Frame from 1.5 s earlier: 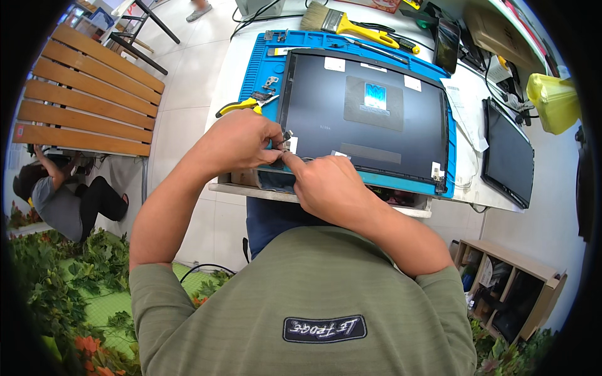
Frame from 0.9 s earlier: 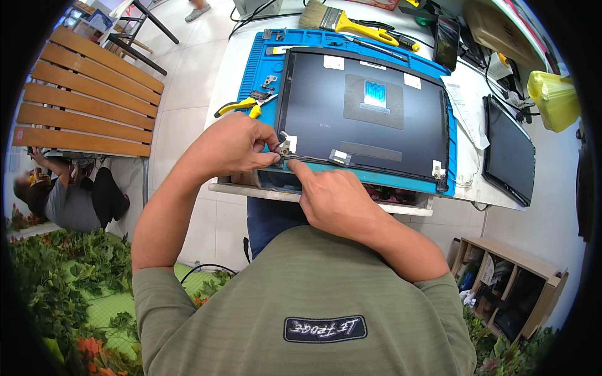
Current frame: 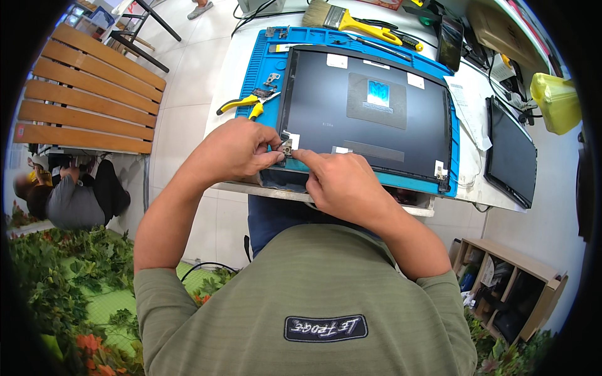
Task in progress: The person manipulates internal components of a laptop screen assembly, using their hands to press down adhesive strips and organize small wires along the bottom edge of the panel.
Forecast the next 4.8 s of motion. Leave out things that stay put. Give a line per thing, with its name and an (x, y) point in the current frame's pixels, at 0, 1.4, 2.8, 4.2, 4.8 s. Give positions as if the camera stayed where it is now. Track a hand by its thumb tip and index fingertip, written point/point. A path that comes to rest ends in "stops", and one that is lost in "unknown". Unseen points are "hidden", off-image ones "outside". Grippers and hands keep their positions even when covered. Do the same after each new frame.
right hand: (314, 177)/(300, 157) (314, 165)/(291, 157) (312, 173)/(303, 162) (320, 163)/(315, 153) (310, 171)/(300, 160)

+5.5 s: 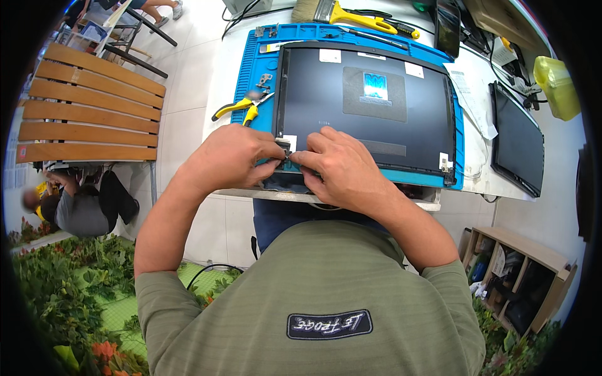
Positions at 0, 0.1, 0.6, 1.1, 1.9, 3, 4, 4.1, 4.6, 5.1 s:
thin display cable with silver connector: (284, 147) (280, 145) (278, 144) (278, 149) (284, 161) (291, 157) (298, 166) (305, 171) stops
left hand: (273, 164)/(278, 156) (268, 164)/(274, 155) (277, 164)/(271, 158) (276, 165)/(272, 161) (269, 165)/(277, 157) (282, 161)/(280, 155) (277, 160)/(277, 155) (278, 161)/(278, 156) (261, 127)/(259, 123) (265, 82)/(267, 75)
right hand: (310, 172)/(299, 161) (310, 172)/(299, 160) (310, 169)/(301, 160) (300, 168)/(290, 159) (300, 173)/(294, 167) (311, 177)/(298, 160) (318, 195)/(306, 177) (335, 195)/(326, 178) (415, 183)/(418, 167) (408, 186)/(410, 174)

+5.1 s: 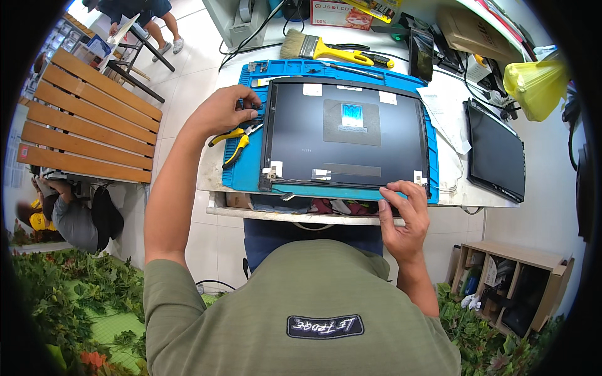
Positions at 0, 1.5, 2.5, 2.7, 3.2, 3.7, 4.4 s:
small metal hinge bracket: hidden (282, 173) (301, 179) (295, 188) (300, 178) (247, 107) (248, 110)
left hand: (254, 114)/(256, 107) (280, 145)/(283, 146) (287, 177)/(294, 169) (288, 182)/(292, 174) (294, 174)/(295, 169) (244, 94)/(244, 94) (237, 123)/(233, 118)
right hand: (383, 203)/(383, 191) (301, 179)/(293, 167) (306, 177)/(297, 184) (299, 193)/(293, 189) (300, 195)/(299, 189) (413, 177)/(409, 169) (443, 171)/(441, 170)

